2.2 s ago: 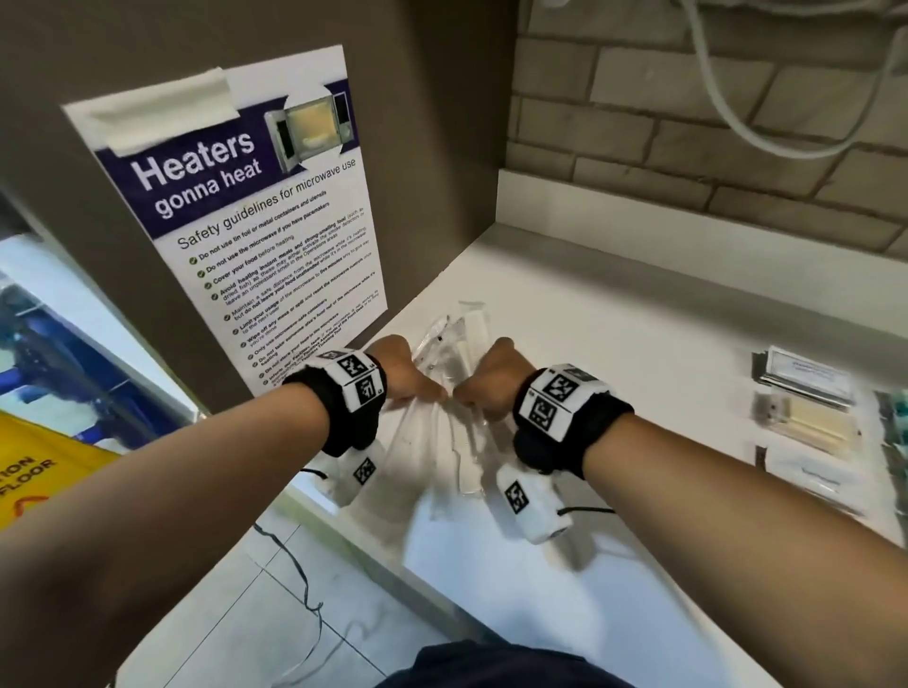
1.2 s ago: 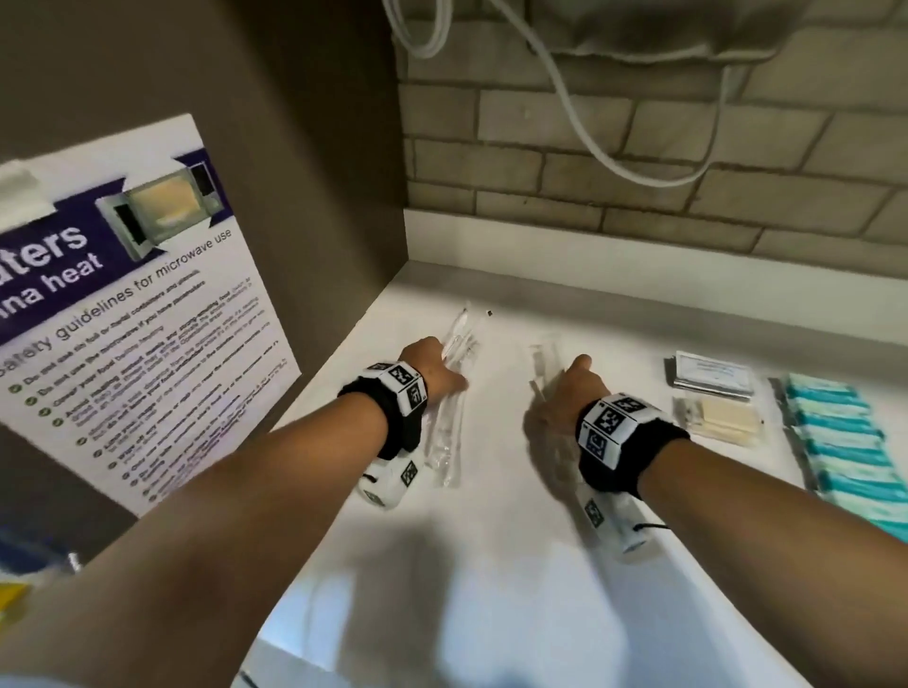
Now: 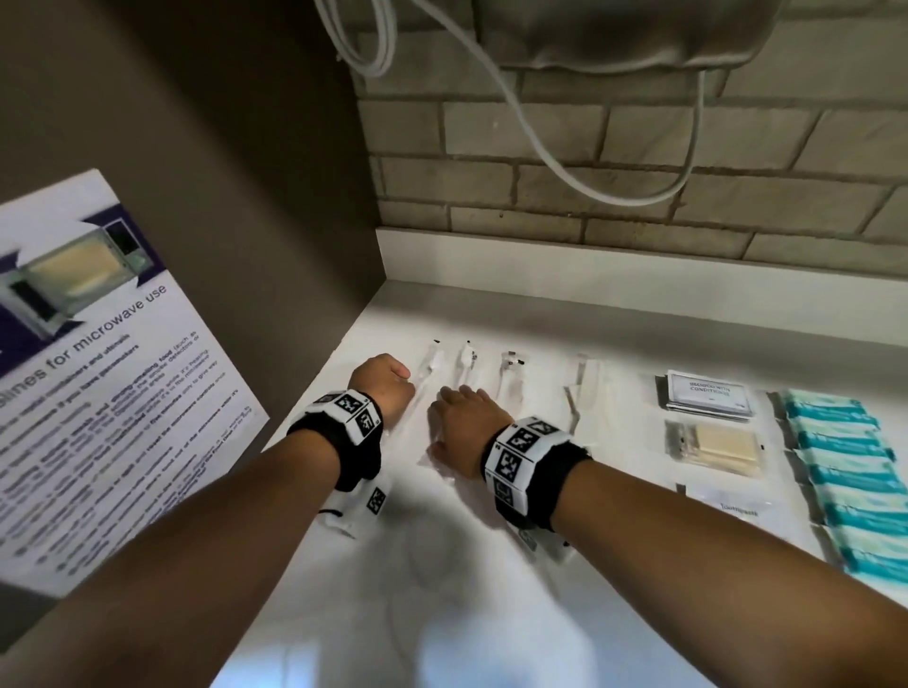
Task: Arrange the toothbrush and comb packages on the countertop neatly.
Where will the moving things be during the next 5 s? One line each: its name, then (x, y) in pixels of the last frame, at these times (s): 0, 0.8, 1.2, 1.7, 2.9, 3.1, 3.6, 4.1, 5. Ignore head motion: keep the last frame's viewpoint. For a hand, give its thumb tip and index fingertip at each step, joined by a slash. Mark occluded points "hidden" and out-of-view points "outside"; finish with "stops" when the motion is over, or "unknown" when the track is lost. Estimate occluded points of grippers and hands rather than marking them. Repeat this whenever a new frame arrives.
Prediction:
wrapped white toothbrush: (417, 383) (392, 379) stops
wrapped white toothbrush: (509, 380) (509, 443) (491, 425) (458, 416) hidden hidden (454, 386) stops
wrapped cream comb: hidden hidden hidden hidden (553, 369) (513, 386) (511, 422) hidden hidden
wrapped cream comb: hidden hidden hidden hidden (619, 362) (619, 404) (622, 423) (623, 413) (623, 413)
left hand: (403, 385)/(409, 376) (537, 399)/(539, 388) (515, 413)/(527, 387) (482, 406)/(496, 381) (548, 365)/(543, 355) (518, 379)/(515, 369) (531, 418)/(522, 415) (561, 466)/(556, 422) (560, 439)/(536, 433)
right hand: (431, 442)/(440, 414) (559, 408)/(594, 385) (565, 437)/(578, 398) (539, 436)/(546, 401) (597, 380)/(620, 355) (610, 416)/(628, 398) (626, 434)/(643, 431) (560, 467)/(578, 461) (611, 452)/(615, 456)

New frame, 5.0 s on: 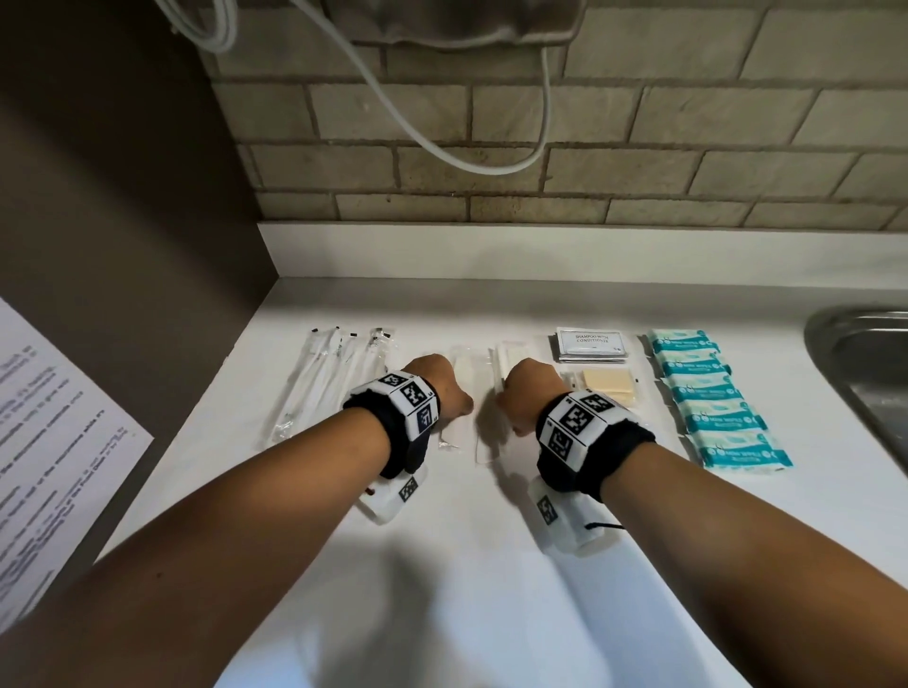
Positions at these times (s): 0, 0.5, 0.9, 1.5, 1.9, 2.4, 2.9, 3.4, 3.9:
wrapped cream comb: (457, 397) (462, 395) (465, 393) (471, 390) (471, 390) (471, 390) (471, 390) (471, 390) (470, 382)
wrapped cream comb: (485, 404) (485, 404) (485, 404) (485, 404) (485, 404) (499, 400) (500, 399) stops
wrapped cream comb: (512, 360) (512, 360) (512, 360) (512, 360) (547, 404) (539, 405) stops
left hand: (469, 405)/(445, 402) (444, 396)/(450, 367) (480, 400)/(463, 394) (517, 492)/(522, 442) (521, 493)/(522, 443) (529, 493)/(519, 445) (523, 496)/(522, 444) (521, 495)/(524, 442) (493, 462)/(494, 415)
right hand: (514, 407)/(517, 409) (517, 411)/(512, 392) (505, 404)/(510, 399) (504, 483)/(518, 449) (513, 486)/(514, 469) (523, 484)/(536, 461) (529, 489)/(530, 476) (530, 491)/(530, 477) (510, 470)/(506, 445)

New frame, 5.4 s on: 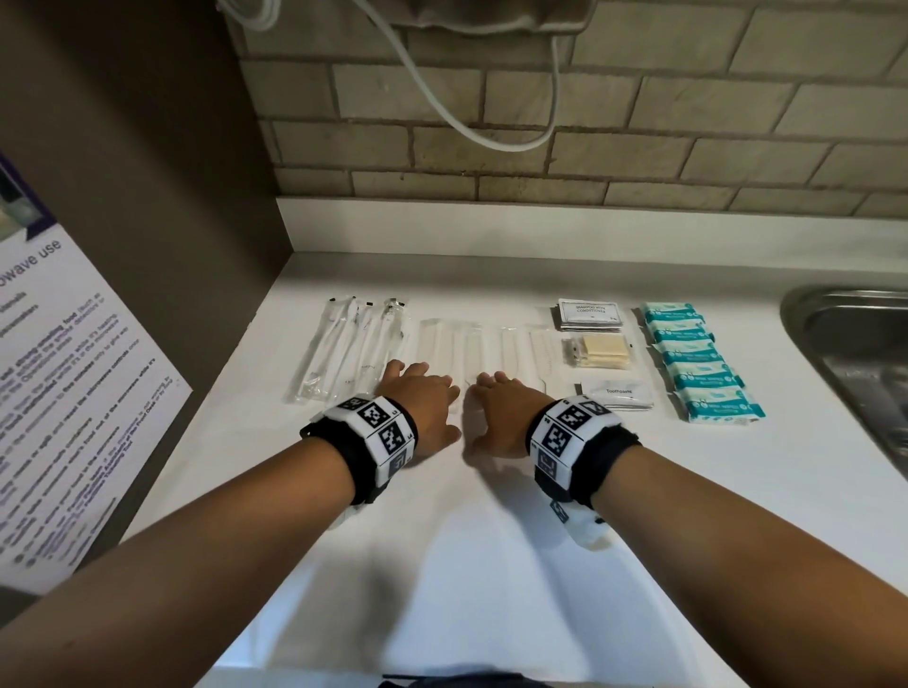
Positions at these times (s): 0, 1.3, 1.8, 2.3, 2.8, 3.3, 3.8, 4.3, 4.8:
wrapped white toothbrush: (315, 348) (315, 348) (315, 348) (315, 348) (315, 348) (315, 348) (311, 336) (271, 332) (236, 324)
wrapped white toothbrush: (336, 348) (336, 348) (336, 348) (336, 348) (336, 348) (336, 348) (336, 348) (336, 348) (317, 333)
wrapped white toothbrush: (390, 342) (390, 342) (390, 342) (390, 342) (390, 342) (392, 345) (389, 321) stops
left hand: (464, 426)/(459, 384) (443, 397)/(439, 375) (427, 384)/(426, 361) (421, 397)/(419, 370) (417, 393)/(417, 368) (409, 368)/(417, 347) (315, 365)/(323, 345) (282, 366)/(290, 353) (308, 374)/(322, 354)
right hand: (464, 456)/(473, 399) (456, 425)/(457, 382) (452, 398)/(447, 373) (444, 391)/(448, 389) (444, 391)/(448, 385) (439, 385)/(439, 372) (344, 375)/(347, 344) (324, 382)/(334, 373) (330, 381)/(338, 363)

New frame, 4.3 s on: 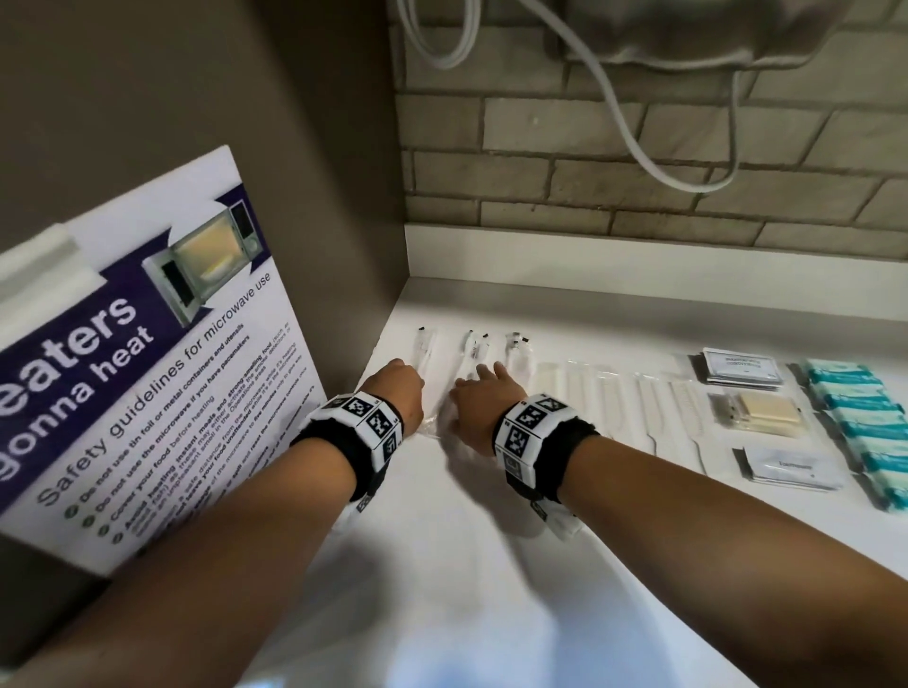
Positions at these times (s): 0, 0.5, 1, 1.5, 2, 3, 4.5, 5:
wrapped white toothbrush: (418, 366) (401, 357) stops
wrapped white toothbrush: (458, 369) (450, 367) (428, 366) (430, 353) stops
wrapped white toothbrush: (478, 355) (478, 355) (464, 368) (454, 349) stops
wrapped white toothbrush: (511, 356) (511, 356) (511, 356) (508, 361) (501, 377) (492, 387) stops
wrapped white toothbrush: (524, 360) (524, 360) (524, 360) (522, 356) (523, 368) (512, 381) stops
left hand: (412, 397)/(416, 383) (438, 408)/(448, 387) (425, 406)/(428, 383) (478, 390)/(485, 368) (507, 406)/(492, 387) (487, 427)/(489, 394) (497, 430)/(490, 405) (501, 429)/(494, 394)
right hand: (455, 418)/(460, 408) (464, 419)/(466, 399) (454, 435)/(463, 414) (494, 406)/(497, 370) (513, 430)/(515, 401) (500, 444)/(515, 410) (508, 445)/(501, 385) (508, 442)/(508, 390)

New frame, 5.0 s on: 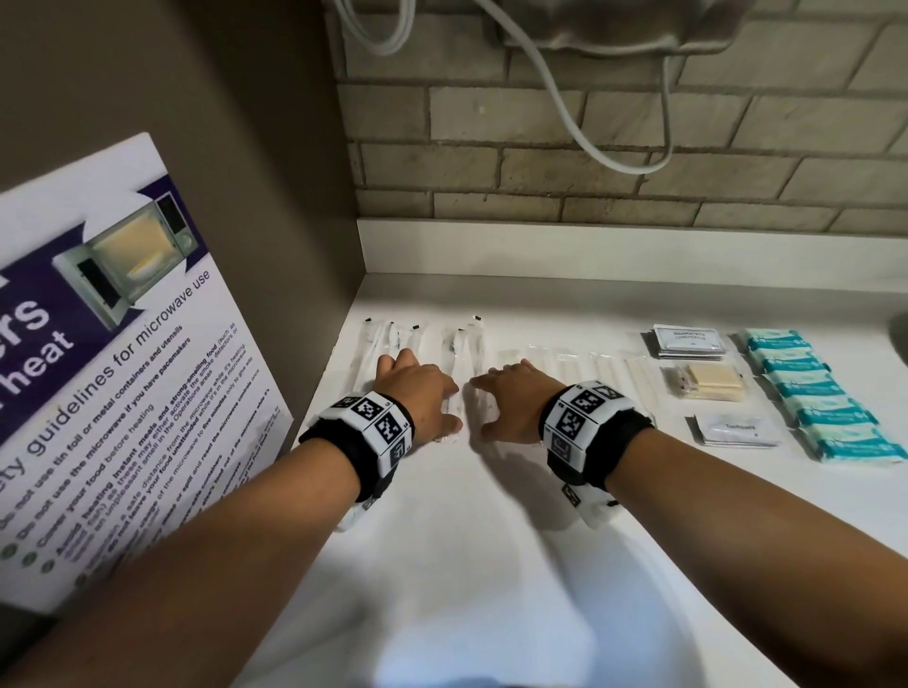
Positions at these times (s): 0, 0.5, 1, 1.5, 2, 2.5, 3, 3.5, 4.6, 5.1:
wrapped white toothbrush: (457, 372) (452, 341) stops
wrapped white toothbrush: (478, 363) (475, 369) (475, 344) stops
left hand: (467, 417)/(458, 384) (439, 381)/(437, 363) (386, 397)/(390, 385) (399, 396)/(396, 371) (399, 398)/(395, 372) (398, 400)/(394, 373) (382, 377)/(382, 358) (349, 391)/(351, 377) (342, 391)/(348, 379) (392, 386)/(389, 361)
right hand: (475, 429)/(472, 379) (469, 413)/(466, 357) (396, 430)/(395, 378) (408, 428)/(420, 392) (426, 425)/(426, 395) (422, 423)/(428, 395) (422, 412)/(425, 390) (378, 411)/(390, 389) (374, 410)/(388, 391) (400, 412)/(408, 381)

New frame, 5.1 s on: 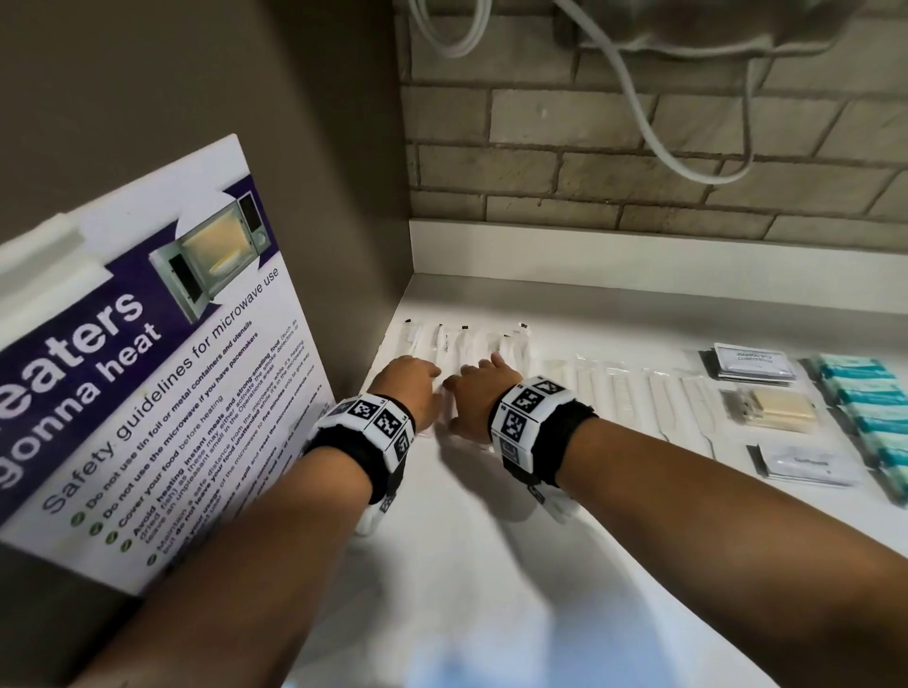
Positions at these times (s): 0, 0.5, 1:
right hand: (444, 416)/(452, 385) (455, 414)/(464, 403) (450, 415)/(459, 397)

